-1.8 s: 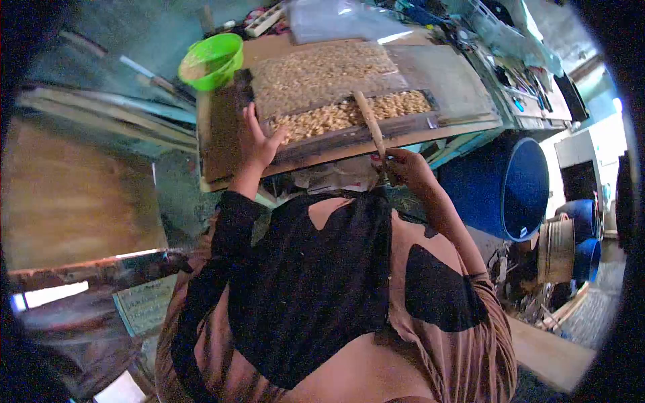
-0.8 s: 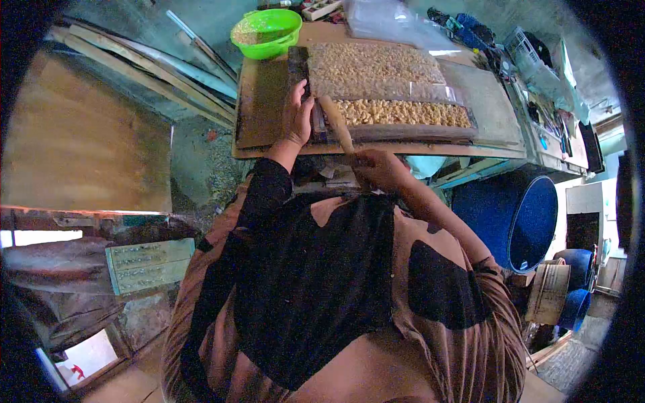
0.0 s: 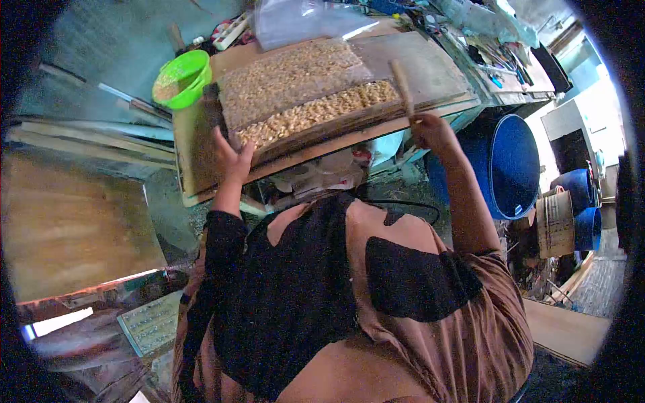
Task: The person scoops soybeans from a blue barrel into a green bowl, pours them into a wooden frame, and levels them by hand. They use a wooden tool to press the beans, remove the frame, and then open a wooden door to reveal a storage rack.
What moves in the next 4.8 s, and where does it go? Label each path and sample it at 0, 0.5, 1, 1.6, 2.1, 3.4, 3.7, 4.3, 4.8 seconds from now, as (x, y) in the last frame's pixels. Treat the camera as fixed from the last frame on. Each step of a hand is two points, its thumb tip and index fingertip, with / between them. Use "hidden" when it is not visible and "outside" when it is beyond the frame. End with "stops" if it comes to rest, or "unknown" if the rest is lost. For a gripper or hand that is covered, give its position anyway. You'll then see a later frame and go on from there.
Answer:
wooden pressing stick: (404, 92) (413, 75) stops
left hand: (250, 138)/(220, 125) (257, 145)/(227, 138) (260, 143)/(239, 124) (285, 135)/(259, 118) (309, 136)/(283, 109) (245, 136)/(236, 128) (243, 136)/(230, 109) (253, 131)/(253, 122) (305, 114)/(307, 96)
right hand: (411, 122)/(408, 121) (424, 91)/(420, 80) (402, 101)/(387, 78) (390, 103)/(375, 80) (382, 108)/(365, 82) (382, 82)/(379, 68) (381, 82)/(368, 55) (391, 80)/(390, 79) (388, 91)/(382, 81)

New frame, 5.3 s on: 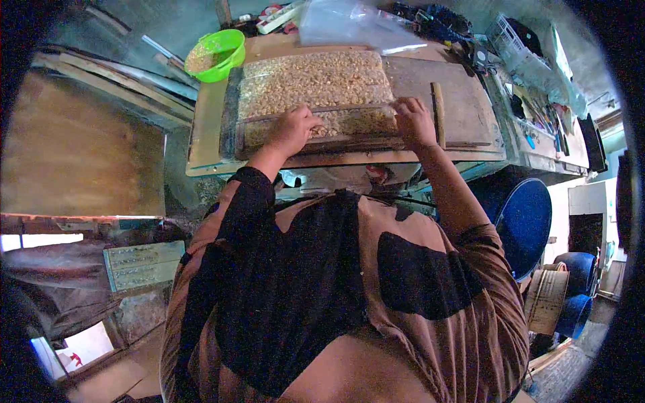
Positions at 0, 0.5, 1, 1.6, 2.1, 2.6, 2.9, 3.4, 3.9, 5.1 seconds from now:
small pricking tool: hidden hidden hidden hidden (498, 143) (504, 139) (475, 110) (331, 117) (324, 124) (259, 130)
left hand: (309, 124)/(319, 122) (283, 130)/(294, 126) (298, 129)/(300, 113) (332, 129)/(337, 107) (332, 128)/(339, 108) (331, 126)/(338, 108) (327, 124)/(334, 112) (298, 146)/(306, 122) (271, 153)/(274, 127) (248, 162)/(244, 134)
right hand: (398, 114)/(395, 102) (403, 129)/(402, 120) (403, 127)/(399, 121) (503, 147)/(507, 149) (502, 143)/(505, 145) (507, 138)/(505, 141) (481, 109)/(476, 111) (336, 114)/(338, 111) (327, 122)/(330, 119) (265, 129)/(266, 124)

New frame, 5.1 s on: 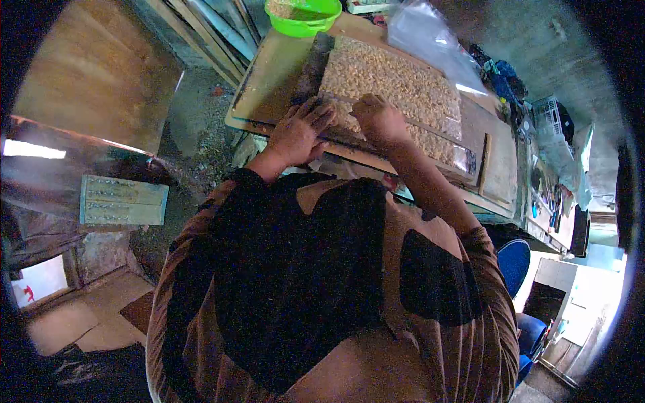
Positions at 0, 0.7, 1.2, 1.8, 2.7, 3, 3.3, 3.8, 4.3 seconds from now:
small pricking tool: (352, 113) (333, 111) (483, 131) (472, 163) (460, 156) (458, 156) (442, 149) (526, 214) (512, 205)
left hand: (323, 139)/(334, 109) (317, 138)/(328, 108) (407, 144)/(419, 112) (453, 178)/(465, 161) (420, 159)/(437, 129) (420, 157)/(431, 128) unknown
right hand: (359, 114)/(361, 110) (345, 111)/(343, 107) (486, 130)/(484, 129) (476, 168)/(475, 164) (465, 157)/(464, 157) (463, 157)/(463, 157) (449, 152)/(450, 152) (528, 210)/(526, 211) (517, 204)/(516, 206)

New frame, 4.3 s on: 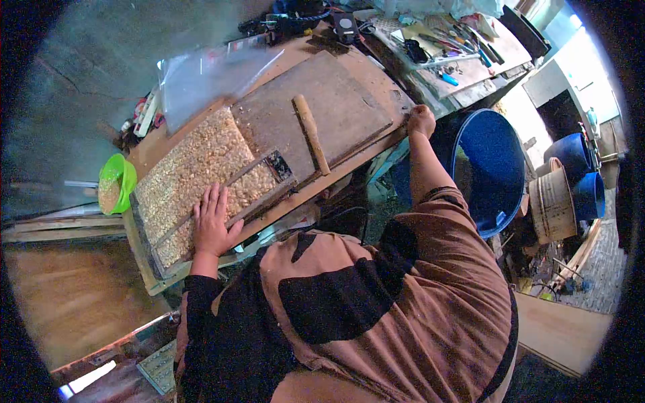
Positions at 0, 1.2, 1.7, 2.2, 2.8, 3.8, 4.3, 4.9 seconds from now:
rectangular wooden mold frame: hidden (217, 214) (205, 209) (237, 247) (229, 232) (236, 223) (236, 226) (242, 225)
dark flat bar: (143, 237) (143, 237) (143, 237) (143, 237) (143, 237) (144, 238) (143, 240) (141, 216)
left hand: (239, 218)/(225, 185) (142, 246)/(133, 247) (144, 256)/(137, 253) (179, 288)/(166, 285) (175, 279)/(163, 276) (165, 250)/(167, 253) (160, 256)/(162, 257) (141, 216)/(143, 216)
right hand: (414, 104)/(416, 105) (283, 157)/(278, 147) (258, 156)/(278, 145) (287, 206)/(305, 193) (284, 195)/(299, 179) stops

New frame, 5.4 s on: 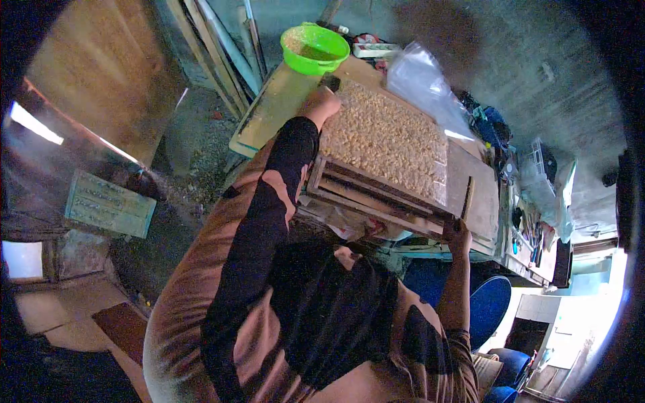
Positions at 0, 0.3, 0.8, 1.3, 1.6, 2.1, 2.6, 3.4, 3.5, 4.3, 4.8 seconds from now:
rectangular wooden mold frame: (381, 200) (381, 201) (381, 204) (396, 215) (489, 144) (458, 120) (444, 120) (444, 120) (444, 120) hidden hidden
dark flat bar: (328, 89) (336, 81) (326, 104) (320, 111) (322, 103) (322, 103) (322, 103) hidden hidden hidden hidden
left hand: (334, 95)/(326, 98) (341, 84)/(334, 85) (335, 82)/(331, 80) (326, 89)/(323, 85) (305, 126)/(303, 108) (298, 128)/(297, 113) (298, 128)/(296, 111) (293, 129)/(290, 115) (311, 133)/(306, 120) (395, 276)/(400, 268) (380, 343)/(384, 336)
right hand: (448, 219)/(453, 220) (448, 220)/(455, 222) (450, 217)/(455, 223) (468, 227)/(469, 231) (506, 207)/(505, 213) (482, 148)/(485, 156) (467, 196)/(474, 188) (460, 234)/(469, 223) (449, 267)/(458, 255) unknown

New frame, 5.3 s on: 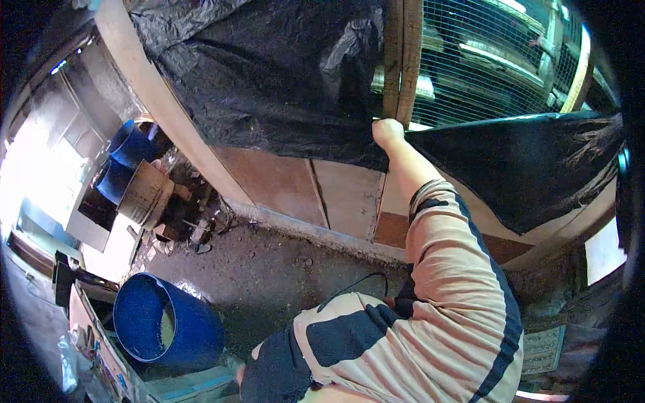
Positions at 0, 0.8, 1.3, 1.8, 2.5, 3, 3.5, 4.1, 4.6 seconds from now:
wooden door covered in black plastic: (287, 116) (216, 190) (108, 243) (121, 210) (138, 216) (120, 230) (107, 207) (150, 205) (156, 197)
wooden door with wire mesh: (499, 136) (499, 136) (518, 139) (511, 95) (505, 123) (534, 171) (585, 265) (554, 315) (559, 315)
left hand: (249, 357)/(246, 354) (305, 138)/(221, 95) (125, 288)/(87, 272) (85, 305)/(76, 302) (75, 294)/(72, 296) (72, 279)/(69, 281) (73, 275)/(71, 275) (74, 267)/(74, 273) (74, 264)/(73, 265)
right hand: (378, 127)/(380, 129) (301, 258)/(304, 255) (382, 146)/(370, 134) (402, 82)/(399, 72) (397, 106)/(401, 99) (413, 173)/(421, 161) (523, 350)/(545, 376) unknown

